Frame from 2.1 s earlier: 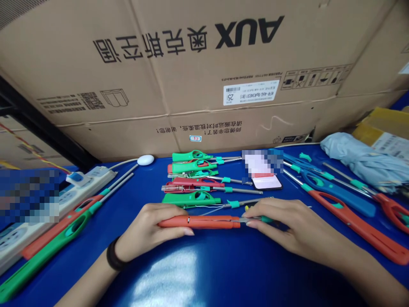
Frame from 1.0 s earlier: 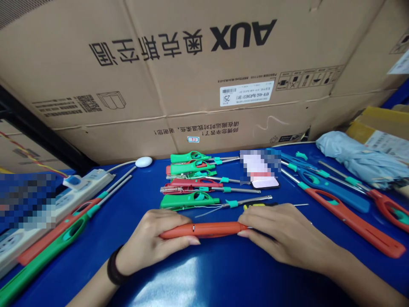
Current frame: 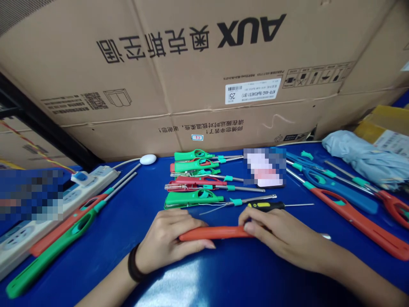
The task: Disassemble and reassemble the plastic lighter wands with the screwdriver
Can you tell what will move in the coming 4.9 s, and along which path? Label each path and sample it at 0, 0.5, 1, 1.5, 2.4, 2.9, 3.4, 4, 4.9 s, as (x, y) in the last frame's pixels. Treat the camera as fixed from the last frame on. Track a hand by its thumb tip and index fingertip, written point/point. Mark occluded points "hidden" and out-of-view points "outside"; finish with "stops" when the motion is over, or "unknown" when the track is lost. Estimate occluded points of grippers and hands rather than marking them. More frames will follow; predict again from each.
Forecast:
red lighter wand: (236, 233) (238, 235) (246, 236) (240, 227) (256, 242) (255, 240) (256, 240) (254, 239) (254, 237)
left hand: (213, 247)/(211, 229) (218, 248)/(214, 244) (163, 216)/(159, 222) (155, 239)/(154, 243) (198, 204)/(203, 202) (206, 226)/(222, 224) (210, 233)/(224, 226) (210, 253)/(214, 225) (211, 257)/(217, 226)
right hand: (242, 230)/(247, 237) (244, 233)/(241, 233) (246, 223)/(247, 229) (246, 239)/(245, 241) (251, 253)/(268, 258) (251, 251)/(268, 256) (251, 251)/(268, 257) (252, 249)/(266, 254) (250, 248)/(264, 253)

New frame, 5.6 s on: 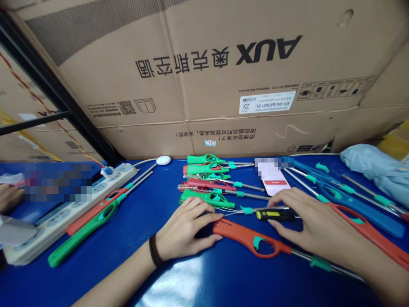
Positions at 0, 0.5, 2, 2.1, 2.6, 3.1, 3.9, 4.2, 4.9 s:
red lighter wand: (265, 246) (288, 263) (285, 253) (285, 253) (282, 253) (278, 254) (269, 253) stops
black and yellow screwdriver: (281, 215) (280, 211) (269, 206) (270, 206) (277, 214) (287, 216) (277, 232) (277, 231) (271, 223)
left hand: (220, 237)/(225, 217) (245, 284)/(236, 247) (258, 260)/(254, 235) (258, 260)/(254, 235) (258, 260)/(255, 235) (258, 259)/(254, 235) (256, 258)/(257, 238) (258, 259)/(254, 241) (261, 262)/(255, 237)
right hand: (275, 221)/(272, 212) (272, 216)/(267, 204) (263, 215)/(265, 189) (265, 215)/(266, 189) (264, 219)/(273, 202) (280, 216)/(272, 200) (288, 236)/(259, 225) (290, 226)/(256, 223) (286, 213)/(256, 211)

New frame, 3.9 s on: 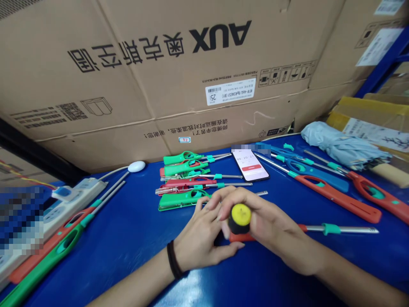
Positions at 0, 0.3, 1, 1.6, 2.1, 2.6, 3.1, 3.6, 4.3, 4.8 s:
red lighter wand: (251, 236) (249, 237) (251, 235) (252, 235) (252, 237) (256, 238) (263, 238) (259, 240) (259, 241) (253, 238)
black and yellow screwdriver: (240, 219) (240, 218) (238, 211) (242, 203) (238, 211) (247, 209) (259, 207) (259, 222) (252, 220) (234, 219)
right hand: (252, 220)/(227, 216) (253, 210)/(223, 215) (251, 197)/(225, 202) (252, 193)/(224, 200) (248, 202)/(227, 203) (250, 219)/(243, 203) (265, 205)/(251, 202) (274, 209)/(246, 226) (270, 211)/(244, 226) (238, 207)/(228, 210)

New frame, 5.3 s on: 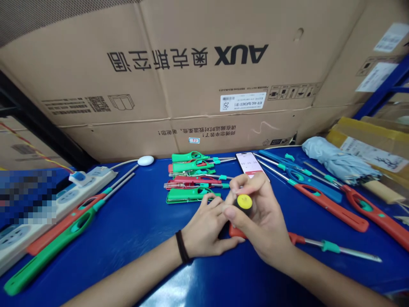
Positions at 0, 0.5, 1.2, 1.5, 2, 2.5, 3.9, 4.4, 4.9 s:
red lighter wand: (268, 236) (272, 235) (279, 235) (280, 236) (256, 229) (280, 227) hidden (101, 210) (110, 209)
black and yellow screwdriver: (243, 206) (247, 206) (241, 206) (229, 202) (240, 198) (240, 210) (360, 193) (337, 200) (245, 200)
left hand: (242, 238)/(242, 213) (240, 239)/(240, 215) (241, 239)/(237, 220) (241, 241)/(242, 215) (242, 240)/(239, 214) (241, 242)/(236, 221) unknown
right hand: (233, 204)/(242, 198) (237, 209)/(245, 199) (245, 196)/(229, 199) (231, 196)/(223, 196) (232, 198)/(251, 192) (211, 222)/(224, 216) (382, 173)/(334, 196) (338, 188)/(311, 204) (219, 201)/(223, 209)

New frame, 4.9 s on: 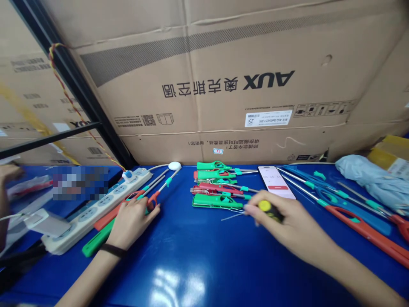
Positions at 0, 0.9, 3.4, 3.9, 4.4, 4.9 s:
red lighter wand: (151, 203) (169, 193) (154, 178) (182, 207) (179, 213) (176, 216)
black and yellow screwdriver: (270, 210) (188, 174) (168, 184) (183, 172) (179, 180) (176, 185)
left hand: (159, 203)/(148, 211) (186, 187)/(180, 197) (165, 188)/(168, 180) (178, 191)/(186, 192) (177, 200)/(175, 191) (171, 203)/(176, 197)
right hand: (246, 207)/(249, 216) (172, 178)/(175, 182) (146, 181)/(143, 179) (162, 167)/(168, 180) (156, 172)/(159, 187) (147, 177)/(153, 193)

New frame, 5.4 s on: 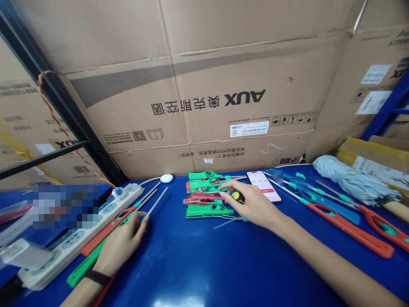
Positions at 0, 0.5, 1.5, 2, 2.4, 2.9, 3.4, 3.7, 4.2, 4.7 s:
black and yellow screwdriver: (237, 196) (259, 201) (256, 220) (261, 220) (264, 229) (263, 218) (263, 212) (259, 229) (257, 234) (261, 216)
green lighter casing cover: (209, 210) (209, 210) (219, 219) (231, 233) (241, 244) (230, 229) (232, 221) stops
green lighter body with fuel tank: (209, 215) (209, 215) (219, 224) (232, 238) (241, 250) (235, 248) (234, 251) (232, 253) (232, 246) (235, 245)
metal nozzle tube with teal slider: (245, 219) (245, 219) (268, 235) (283, 245) (299, 252) (294, 251) stops
teal trigger with wired igniter: hidden hidden hidden hidden hidden (248, 241) (248, 243) (248, 246) (240, 242) (245, 214)
left hand: (149, 216)/(147, 216) (198, 208)/(196, 205) (219, 226)/(220, 212) (229, 242)/(229, 227) (245, 262)/(242, 233) (225, 229)/(230, 226) (235, 270)/(235, 239) (236, 269)/(233, 244) (232, 249)/(230, 239) (232, 252)/(230, 237)
right hand: (223, 195)/(220, 191) (246, 202)/(245, 202) (241, 231)/(236, 213) (252, 252)/(249, 226) (257, 254)/(255, 238) (248, 224)/(251, 227) (246, 217)/(248, 218) (247, 250)/(247, 239) (247, 243)/(244, 241) (253, 220)/(254, 220)

